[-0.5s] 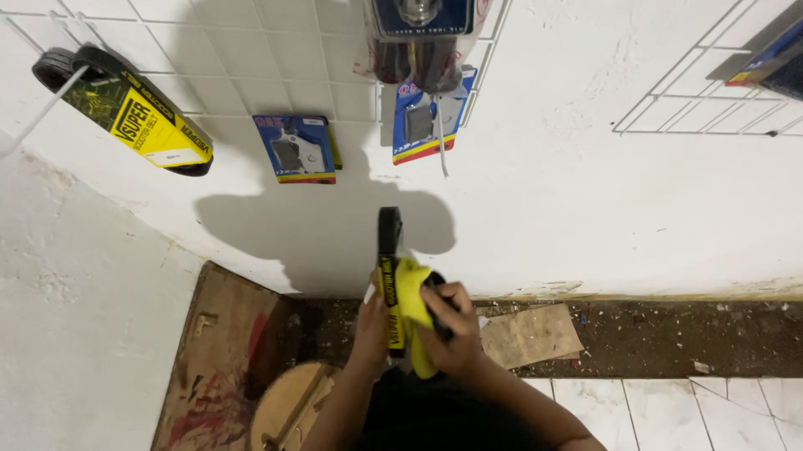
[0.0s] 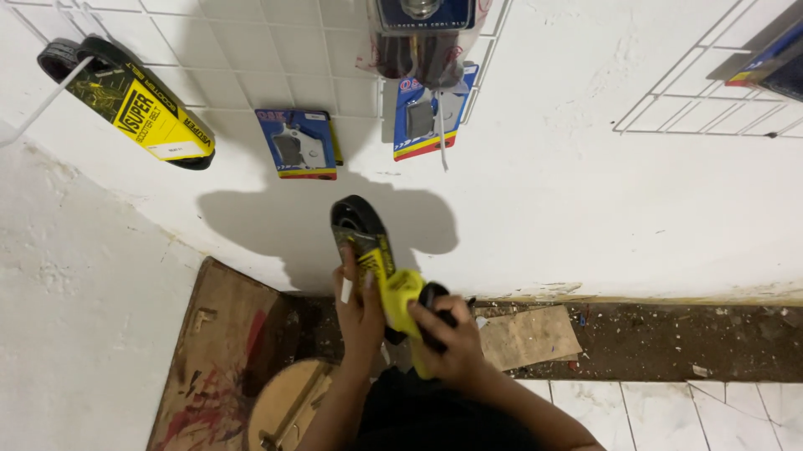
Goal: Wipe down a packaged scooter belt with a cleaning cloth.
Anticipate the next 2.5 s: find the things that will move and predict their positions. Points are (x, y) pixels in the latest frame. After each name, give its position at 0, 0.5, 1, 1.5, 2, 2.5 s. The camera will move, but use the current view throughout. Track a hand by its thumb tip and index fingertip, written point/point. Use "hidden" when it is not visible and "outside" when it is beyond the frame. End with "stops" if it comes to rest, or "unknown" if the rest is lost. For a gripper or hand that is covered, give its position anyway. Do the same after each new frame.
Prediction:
scooter belt in yellow and black sleeve: (370, 263) (357, 257) (304, 228) (321, 234) (375, 245) (376, 238)
yellow and black cleaning cloth: (415, 316) (416, 311) (386, 328) (422, 301) (415, 332) (412, 329)
left hand: (376, 280)/(354, 248) (366, 269)/(319, 238) (300, 234)/(256, 203) (327, 245)/(264, 208) (382, 262)/(325, 219) (0, 51)/(65, 29)
right hand: (418, 333)/(414, 304) (417, 332)/(414, 301) (401, 356)/(387, 329) (424, 303)/(406, 303) (389, 297)/(385, 282) (396, 284)/(384, 278)

